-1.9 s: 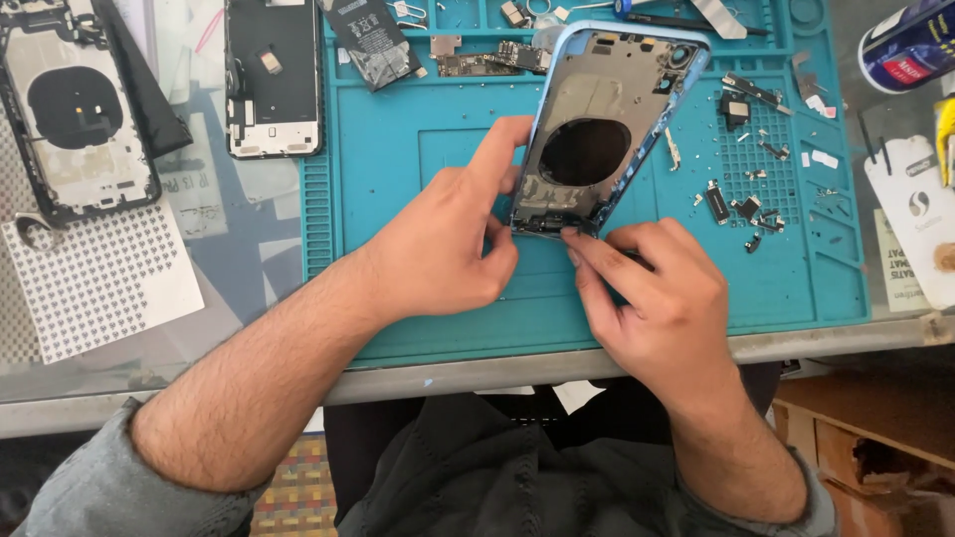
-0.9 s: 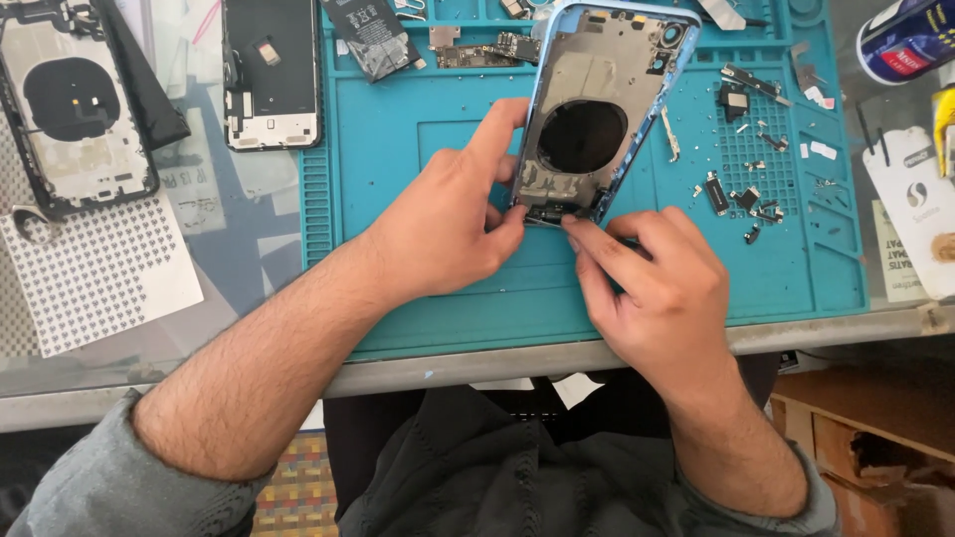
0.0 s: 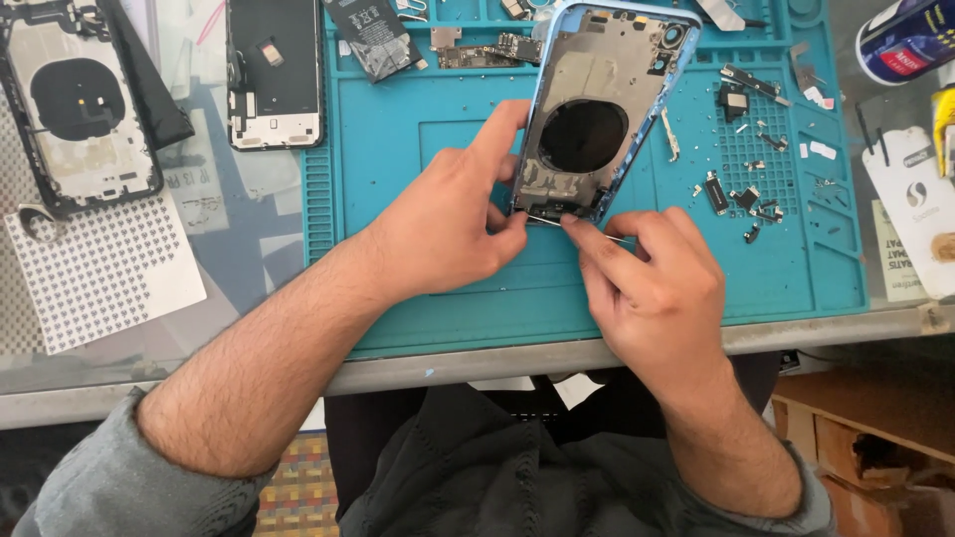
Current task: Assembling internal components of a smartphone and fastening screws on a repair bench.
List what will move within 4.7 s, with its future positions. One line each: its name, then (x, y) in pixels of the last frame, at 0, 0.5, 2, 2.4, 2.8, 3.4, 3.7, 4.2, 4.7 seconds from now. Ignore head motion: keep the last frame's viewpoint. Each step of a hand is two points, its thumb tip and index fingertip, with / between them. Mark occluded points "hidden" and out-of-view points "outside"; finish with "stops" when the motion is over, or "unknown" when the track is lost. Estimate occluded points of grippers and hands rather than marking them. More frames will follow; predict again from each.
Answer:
blue phone back housing: (597, 118) (597, 119) (590, 119) (589, 116) (587, 117) (587, 114) (588, 114) (599, 133) (605, 158)
metal tweezers: (575, 228) (575, 230) (539, 273) (548, 284) (552, 282) (576, 287) (647, 250) (643, 239) (649, 248)
left hand: (519, 219)/(535, 129) (518, 217)/(540, 141) (520, 160)/(533, 159) (521, 160)/(536, 154) (521, 162)/(536, 151) (523, 162)/(539, 150) (523, 165)/(537, 152) (536, 179)/(550, 162) (548, 194)/(562, 180)
right hand: (596, 228)/(567, 218) (592, 230)/(567, 219) (548, 256)/(534, 229) (566, 256)/(539, 233) (578, 256)/(549, 234) (598, 263)/(565, 245) (622, 242)/(633, 238) (608, 231)/(626, 208) (615, 244)/(623, 231)

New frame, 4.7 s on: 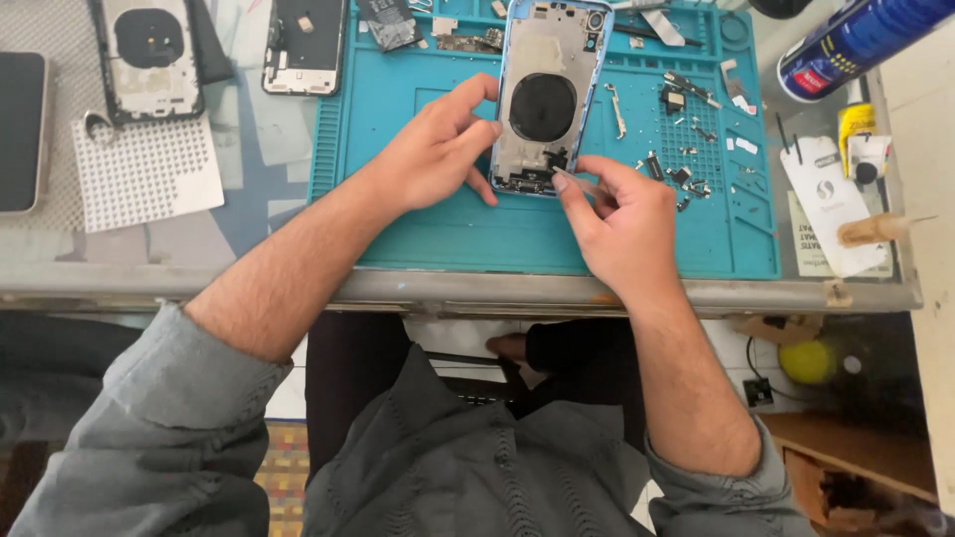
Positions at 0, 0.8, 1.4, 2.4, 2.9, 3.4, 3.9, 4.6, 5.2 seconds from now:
blue phone back housing: (546, 97) (544, 100) (529, 42) (527, 46) (527, 48) (529, 44) (530, 40) stops
metal tweezers: (588, 188) (576, 189) (602, 96) (588, 104) (583, 98) (583, 106) (586, 83) stops
left hand: (501, 123)/(515, 117) (503, 128)/(529, 102) (537, 110)/(528, 49) (536, 105)/(525, 34) (534, 106)/(528, 40) (535, 106)/(525, 40) (537, 89)/(524, 36) (533, 110)/(530, 22) (534, 111)/(531, 24)
right hand: (559, 180)/(570, 176) (558, 186)/(564, 177) (573, 119)/(570, 90) (558, 115)/(546, 91) (552, 115)/(550, 107) (553, 114)/(553, 90) (547, 117)/(565, 87) (551, 123)/(554, 65) (551, 126)/(551, 66)

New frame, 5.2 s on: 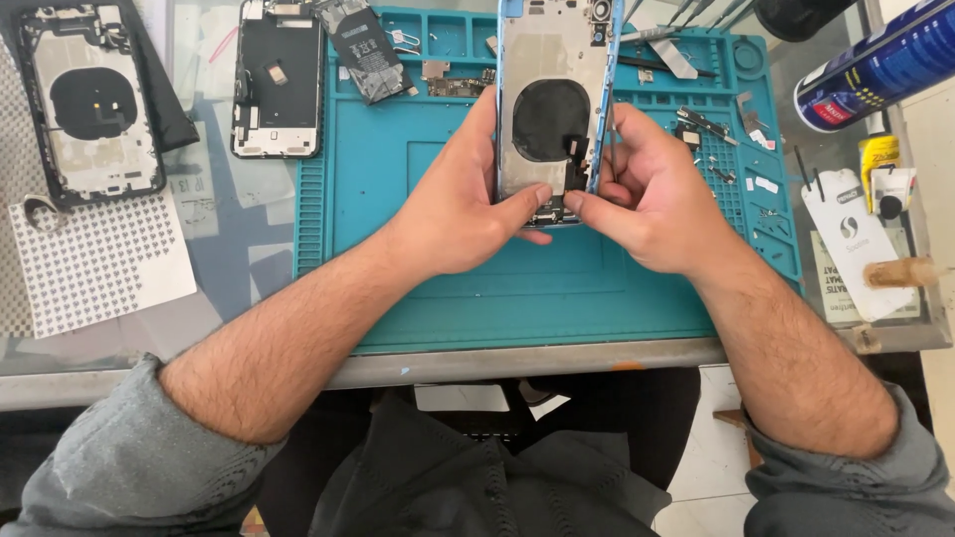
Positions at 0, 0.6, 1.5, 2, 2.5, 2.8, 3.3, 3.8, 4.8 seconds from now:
blue phone back housing: (552, 107) (555, 108) (563, 105) (570, 102) (584, 100) (591, 101) (587, 100) (578, 101) (573, 113)
metal tweezers: (613, 152) (613, 152) (623, 149) (629, 147) (647, 145) (654, 148) (651, 148) (635, 152) (635, 147)
left hand: (553, 191)/(547, 91) (553, 190)/(550, 93) (543, 195)/(558, 85) (530, 215)/(564, 86) (533, 216)/(576, 101) (528, 224)/(584, 127) (542, 218)/(580, 127) (561, 195)/(576, 133) (558, 192)/(567, 117)
right hand: (569, 199)/(568, 133) (567, 204)/(566, 135) (580, 181)/(571, 130) (581, 180)/(581, 135) (589, 182)/(600, 151) (594, 186)/(618, 168) (590, 185)/(614, 166) (581, 187)/(596, 145) (583, 172)/(613, 187)

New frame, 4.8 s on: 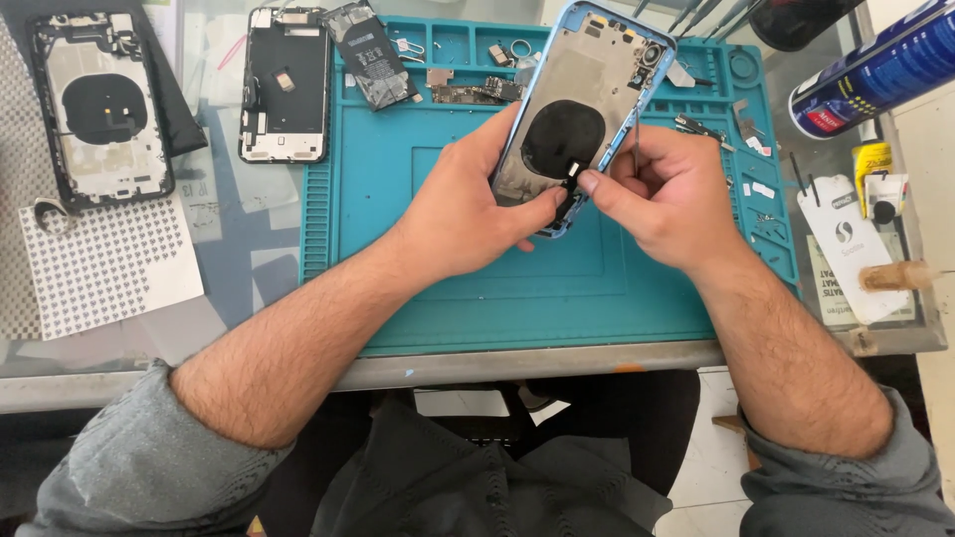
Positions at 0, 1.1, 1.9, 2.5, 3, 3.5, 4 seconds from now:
blue phone back housing: (576, 119) (572, 116) (567, 118) (511, 257) (489, 225) (479, 218) (223, 242)
metal tweezers: (636, 152) (642, 146) (654, 118) (732, 48) (723, 52) (704, 63) (688, 64)
left hand: (562, 196)/(570, 122) (553, 176)/(571, 119) (549, 174)/(558, 123) (488, 225)/(478, 262) (528, 277)/(470, 206) (507, 268)/(447, 231) (288, 283)/(196, 272)
right hand: (585, 176)/(615, 191) (598, 162)/(587, 153) (619, 147)/(624, 108) (726, 74)/(698, 77) (731, 76)/(702, 72) (711, 80)/(693, 72) (696, 84)/(686, 77)

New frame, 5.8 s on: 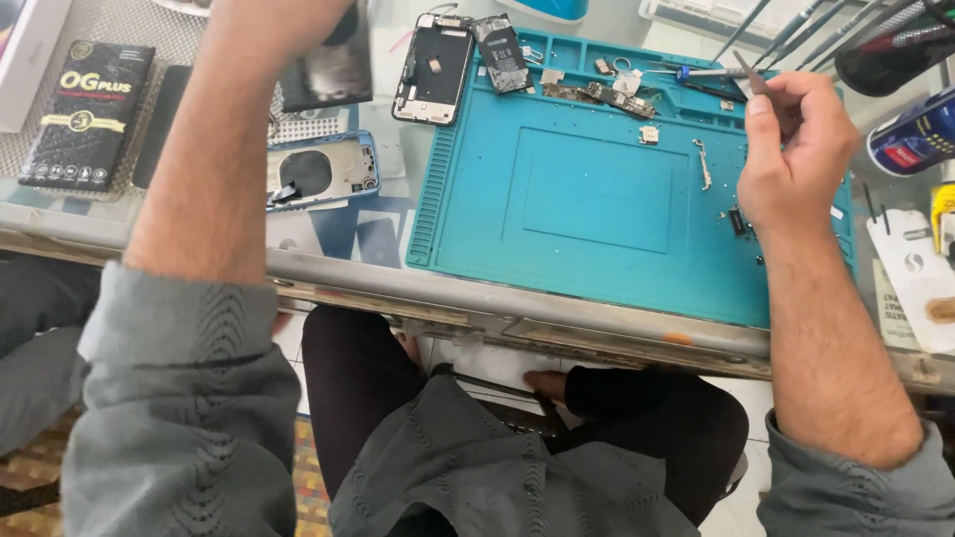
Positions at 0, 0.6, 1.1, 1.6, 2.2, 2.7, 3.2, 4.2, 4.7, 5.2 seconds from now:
black phone back housing: (328, 45) (605, 113) (622, 126) (622, 130) (617, 125) (601, 137) (596, 137) (607, 150) (624, 151) (631, 148)
metal tweezers: (761, 90) (704, 123) (705, 152) (706, 161) (720, 132) (801, 88) hidden hidden (797, 98) (797, 98)
blue-capped precision screwdriver: (713, 73) (713, 73) (713, 73) (713, 73) (713, 73) (713, 73) (713, 73) (720, 56) (790, 162) (712, 228)
left hand: outside (593, 43)/(621, 62) (587, 63)/(626, 63) (589, 63)/(630, 65) (593, 58)/(633, 68) (585, 57)/(618, 72) (575, 56)/(612, 70) (590, 65)/(635, 82) (602, 67)/(649, 88) (615, 80)/(646, 94)
right hand: (763, 100)/(763, 93) (697, 132)/(679, 136) (664, 164)/(661, 166) (660, 173)/(661, 165) (688, 148)/(686, 133) (810, 93)/(792, 88) (809, 111)/(800, 112) (744, 58)/(739, 68) (761, 171)/(746, 164) (684, 206)/(697, 255)

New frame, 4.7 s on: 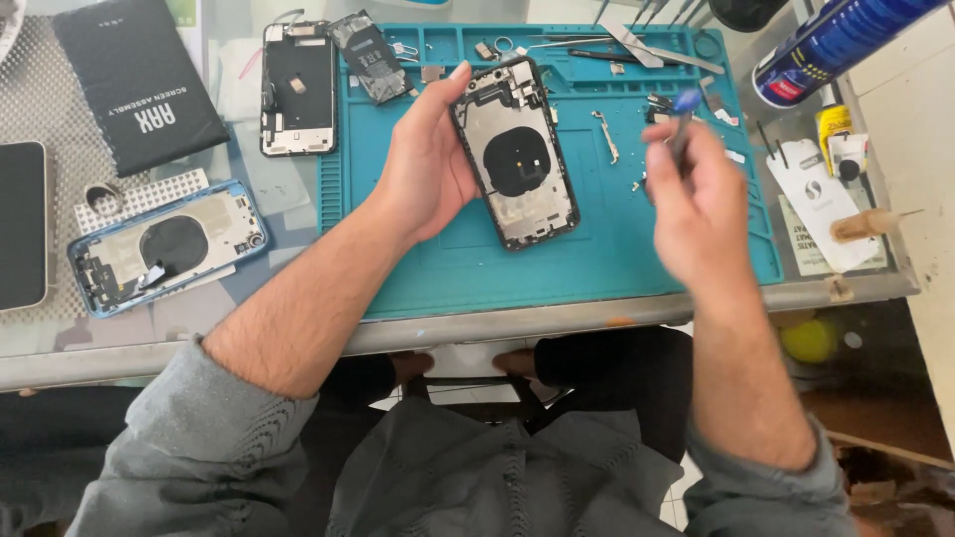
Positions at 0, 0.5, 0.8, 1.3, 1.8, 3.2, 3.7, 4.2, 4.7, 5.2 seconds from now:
black phone back housing: (516, 154) (521, 151) (535, 147) (512, 180) (509, 182) (504, 165) stops
blue-capped precision screwdriver: (682, 131) (622, 213) (655, 171) (609, 161) (635, 136) (573, 141) (572, 136) (569, 143) (569, 144) (574, 139)
left hand: (467, 74)/(526, 81) (483, 88)/(523, 91) (514, 153)/(509, 144) (469, 186)/(464, 151) (473, 192)/(488, 160) (478, 171)/(481, 143) (478, 170)/(483, 144) (476, 170)/(484, 149) (474, 172)/(490, 140) (474, 171)/(490, 138)
right hand: (656, 148)/(641, 142) (590, 197)/(613, 245) (623, 158)/(658, 209) (587, 139)/(586, 154) (627, 154)/(616, 127) (552, 153)/(585, 104) (554, 151)/(582, 102) (553, 152)/(573, 117) (566, 153)/(576, 109) (564, 144)/(580, 104)

